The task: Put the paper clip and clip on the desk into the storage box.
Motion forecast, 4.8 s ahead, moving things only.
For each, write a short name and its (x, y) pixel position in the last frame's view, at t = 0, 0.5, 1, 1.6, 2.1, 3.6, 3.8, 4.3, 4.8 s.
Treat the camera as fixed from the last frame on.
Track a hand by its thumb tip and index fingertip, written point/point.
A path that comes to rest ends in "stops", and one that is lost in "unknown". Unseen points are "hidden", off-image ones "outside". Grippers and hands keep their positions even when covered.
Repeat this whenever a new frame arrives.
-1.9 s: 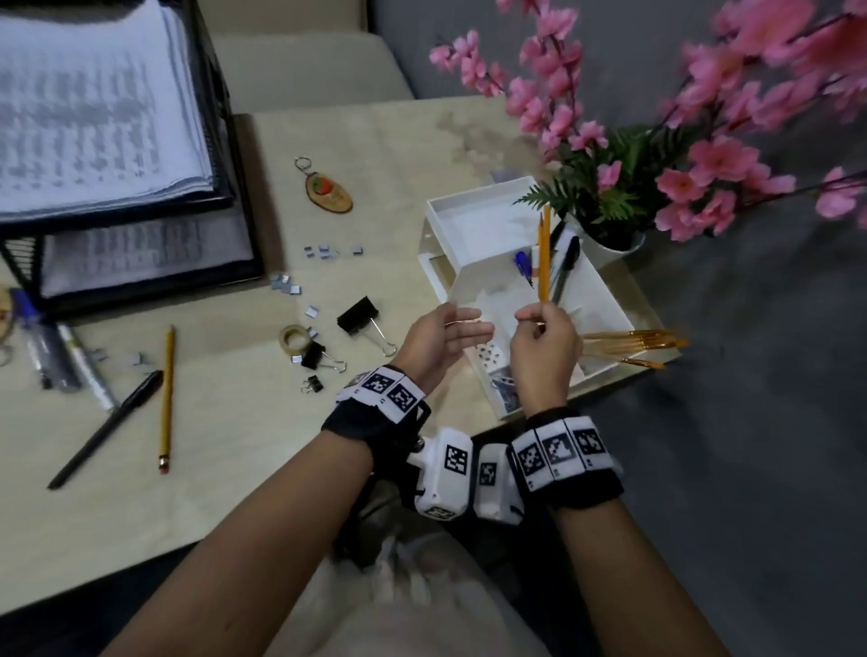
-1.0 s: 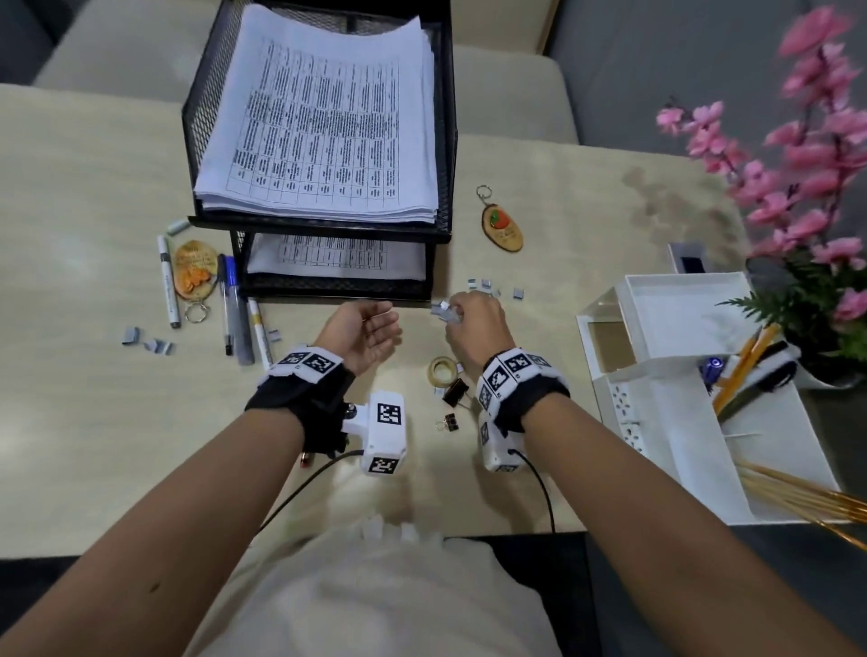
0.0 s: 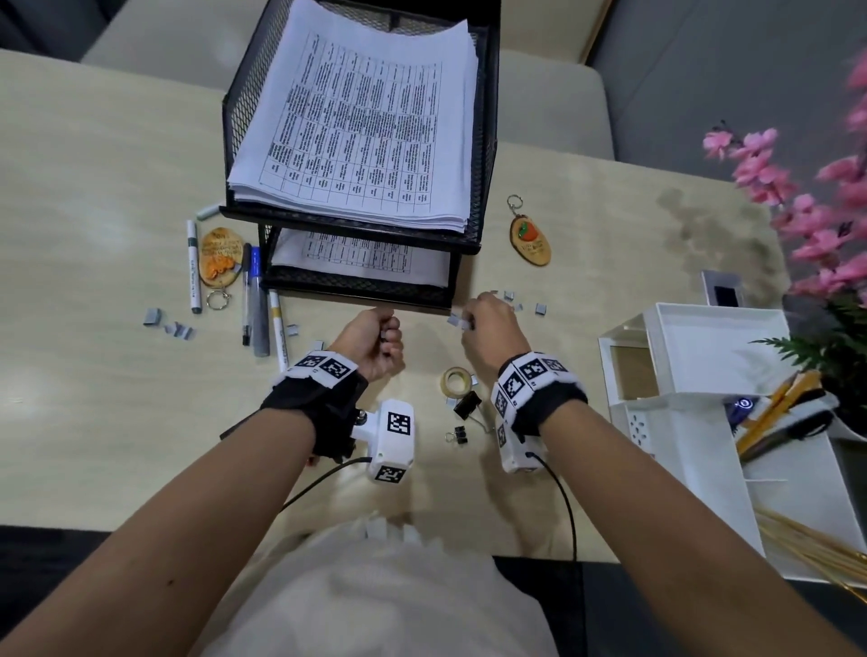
bunch of silver staple strips: (433, 344) (417, 354) (395, 343) (418, 351) (403, 344) (418, 371) (405, 380) (384, 413) (368, 422)
left hand: (392, 314)/(385, 324) (420, 322)/(439, 335) (403, 318)/(399, 325) (419, 323)/(440, 332) (411, 323)/(406, 330) (419, 342)/(434, 357) (408, 351)/(410, 367) (391, 378)/(388, 394) (373, 383)/(372, 403)
right hand: (482, 329)/(470, 330) (441, 330)/(437, 318) (485, 309)/(479, 311) (453, 336)/(446, 326) (518, 312)/(501, 313) (442, 348)/(436, 342) (485, 362)/(467, 352) (445, 391)/(438, 390) (458, 403)/(447, 402)

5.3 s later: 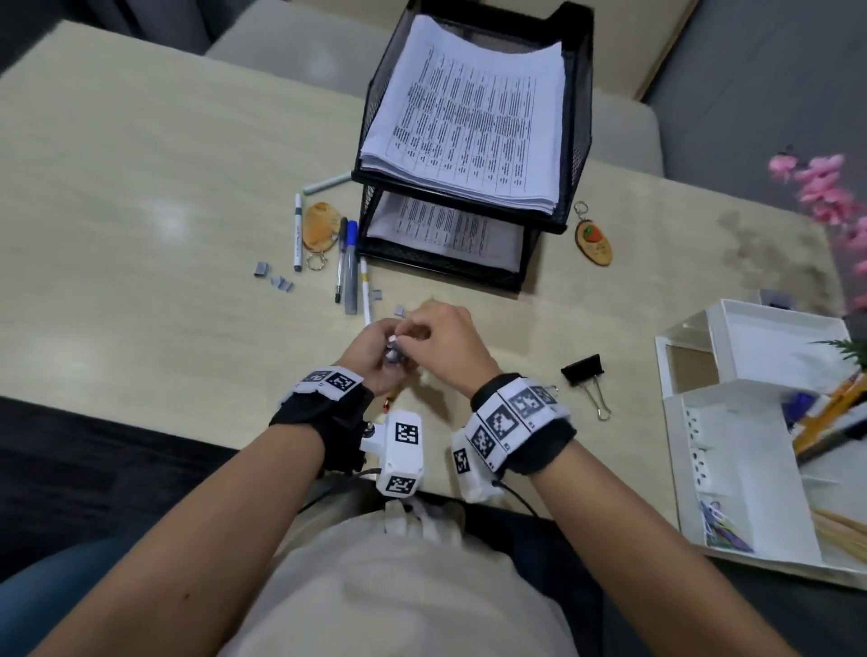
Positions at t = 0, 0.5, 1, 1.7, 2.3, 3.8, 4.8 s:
bunch of silver staple strips: (393, 351) (319, 324) (319, 319) (291, 320) (239, 300) (233, 291) (231, 298)
left hand: (404, 328)/(416, 333) (329, 303)/(322, 310) (327, 297)/(327, 304) (299, 296)/(294, 305) (242, 276)/(238, 281) (235, 270)/(234, 272) (233, 275)/(232, 279)
right hand: (402, 337)/(395, 340) (404, 329)/(393, 328) (397, 314)/(388, 311) (384, 299)/(380, 296) (316, 232)/(320, 226) (323, 254)/(324, 254) (332, 258)/(324, 260)

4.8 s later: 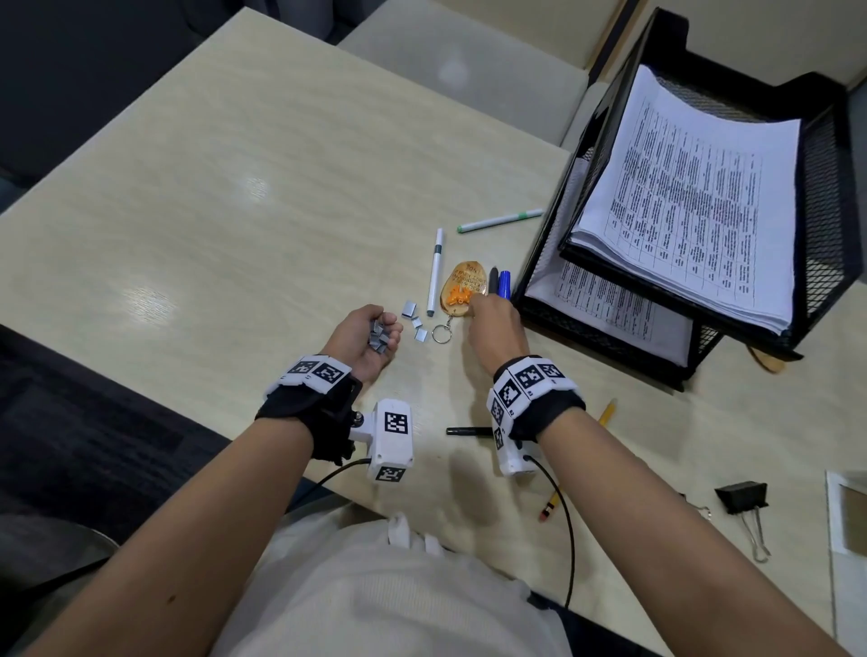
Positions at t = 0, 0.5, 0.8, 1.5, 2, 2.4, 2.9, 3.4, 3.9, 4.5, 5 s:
bunch of silver staple strips: (378, 337) (385, 341) (371, 345) (357, 340) (372, 348) (358, 342) (346, 357) (605, 426) outside outside outside
medium black binder clip: (677, 504) (677, 504) (677, 504) (677, 504) (677, 504) (677, 504) (677, 504) (677, 504) (677, 504) (677, 504) (722, 520)
left hand: (381, 312)/(387, 321) (386, 314)/(401, 323) (378, 319)/(380, 329) (361, 316)/(365, 325) (375, 321)/(383, 332) (366, 320)/(368, 329) (355, 331)/(357, 342) (634, 408)/(641, 426) outside outside (699, 517)/(678, 476)
right hand: (489, 315)/(474, 312) (411, 325)/(402, 326) (419, 324)/(424, 321) (428, 319)/(419, 315) (423, 296)/(420, 296) (431, 331)/(425, 336) (420, 319)/(404, 321) (701, 462)/(692, 452) outside outside (748, 531)/(766, 524)

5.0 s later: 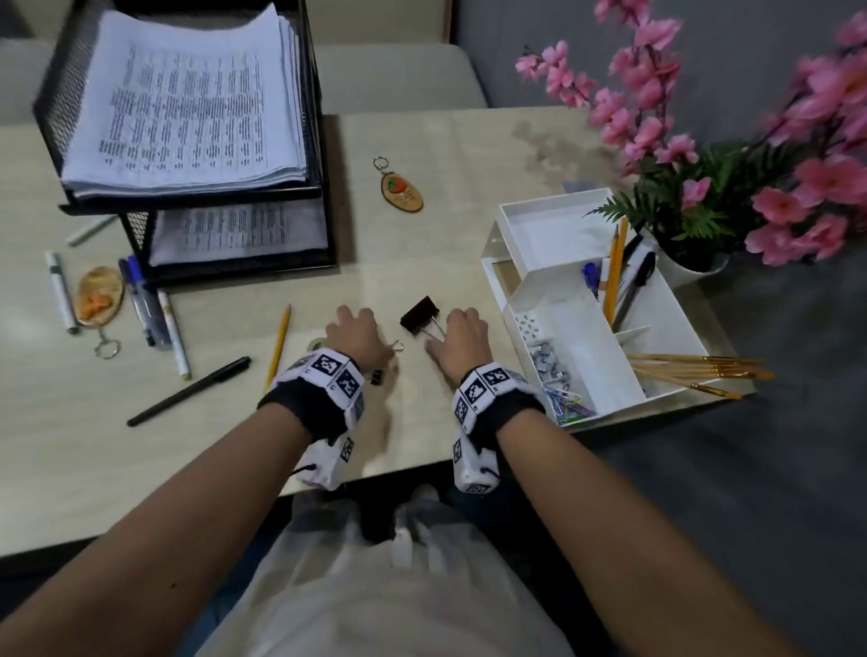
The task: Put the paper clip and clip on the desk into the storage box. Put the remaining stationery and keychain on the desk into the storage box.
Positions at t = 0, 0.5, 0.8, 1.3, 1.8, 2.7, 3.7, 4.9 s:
large black binder clip: (420, 316) (471, 317) (583, 316) (573, 315) (564, 314) stops
medium black binder clip: (399, 344) (427, 333) (509, 323) (528, 327) hidden hidden hidden (586, 361)
small tape roll: (317, 347) (317, 347) (317, 347) (317, 347) (317, 347) hidden (524, 327) (532, 317)
yellow pencil: (278, 350) (278, 350) (278, 350) (278, 350) (278, 350) (278, 350) (278, 350) outside
left hand: (386, 352)/(367, 332) (430, 342)/(425, 337) (518, 334)/(518, 330) (513, 343)/(494, 307) (412, 369)/(412, 362) (382, 347)/(368, 324) (352, 333)/(337, 300) (63, 350)/(88, 357)
right hand: (429, 338)/(448, 325) (502, 334)/(500, 341) (614, 305)/(604, 295) (547, 317)/(542, 315) (606, 343)/(602, 328) (600, 354)/(585, 356) (528, 323)/(523, 323) (238, 377)/(223, 370)

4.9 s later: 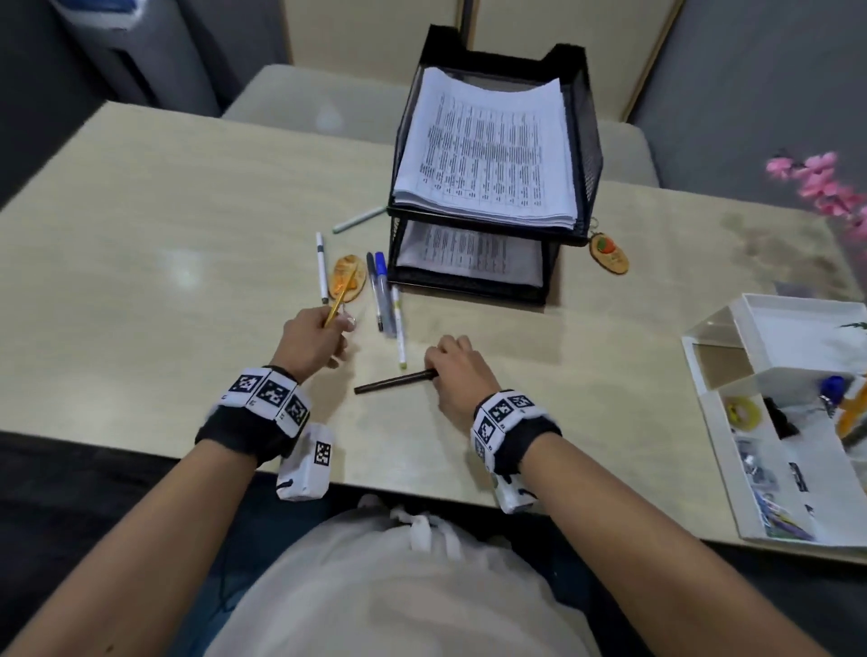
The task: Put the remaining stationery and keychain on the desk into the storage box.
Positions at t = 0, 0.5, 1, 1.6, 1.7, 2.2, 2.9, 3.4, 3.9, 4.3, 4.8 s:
yellow pencil: (339, 298) (328, 280) (294, 286) (288, 251) (329, 259) (666, 273) outside outside outside outside outside
black pen: (398, 381) (363, 291) (330, 284) (307, 347) (346, 289) (633, 276) outside outside outside outside outside
white marker with yellow band: (398, 326) (398, 326) (388, 320) (323, 353) (346, 363) (604, 347) outside outside outside hidden hidden
grey marker with blue cap: (385, 295) (385, 295) (385, 295) (381, 286) (388, 297) (662, 352) outside outside stops
left hand: (341, 316)/(352, 327) (364, 304)/(357, 329) (342, 286)/(356, 311) (325, 277)/(334, 300) (356, 289)/(361, 316) (640, 281)/(645, 305) outside outside outside outside (865, 414)/(863, 402)
right hand: (445, 379)/(432, 369) (415, 314)/(403, 298) (393, 349)/(396, 353) (392, 316)/(399, 315) (410, 332)/(420, 329) (644, 397)/(649, 396) outside outside outside outside outside

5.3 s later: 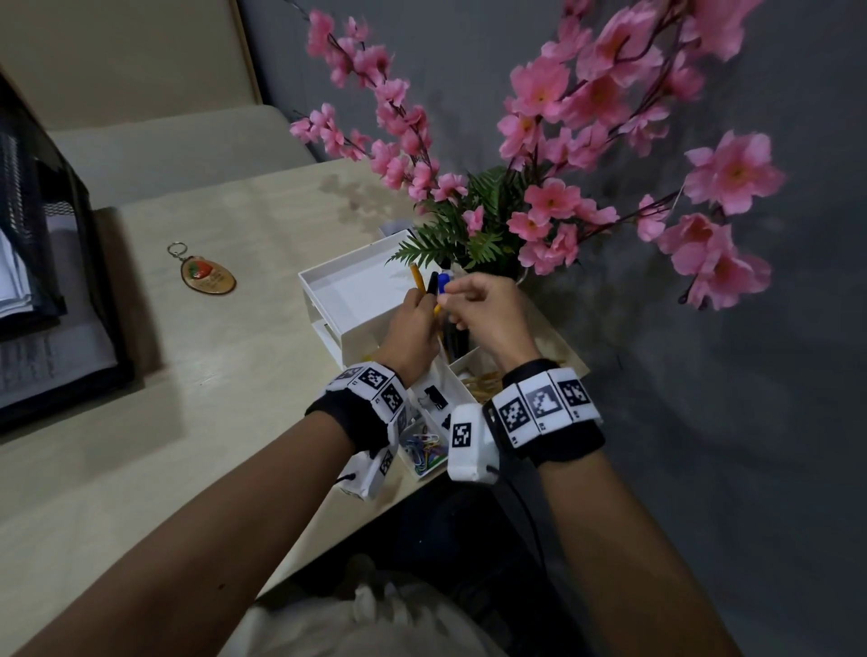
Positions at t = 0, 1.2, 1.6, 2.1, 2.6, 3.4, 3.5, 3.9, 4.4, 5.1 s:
clear pen with black cap: outside outside outside outside outside outside outside (150, 352) (407, 297) (436, 289)
white marker with dark band: hidden hidden hidden hidden hidden hidden hidden outside (217, 335) (472, 296)
white marker with green band: outside outside outside outside outside outside outside (353, 313) (467, 324) hidden
left hand: (433, 324)/(436, 308) (262, 331)/(278, 324) outside outside outside outside outside (173, 359)/(186, 365) (423, 305)/(415, 323) (463, 286)/(450, 293)
right hand: (441, 296)/(439, 291) (342, 270)/(339, 246) outside outside outside outside outside (317, 337)/(359, 273) (472, 320)/(464, 288) (492, 266)/(481, 251)

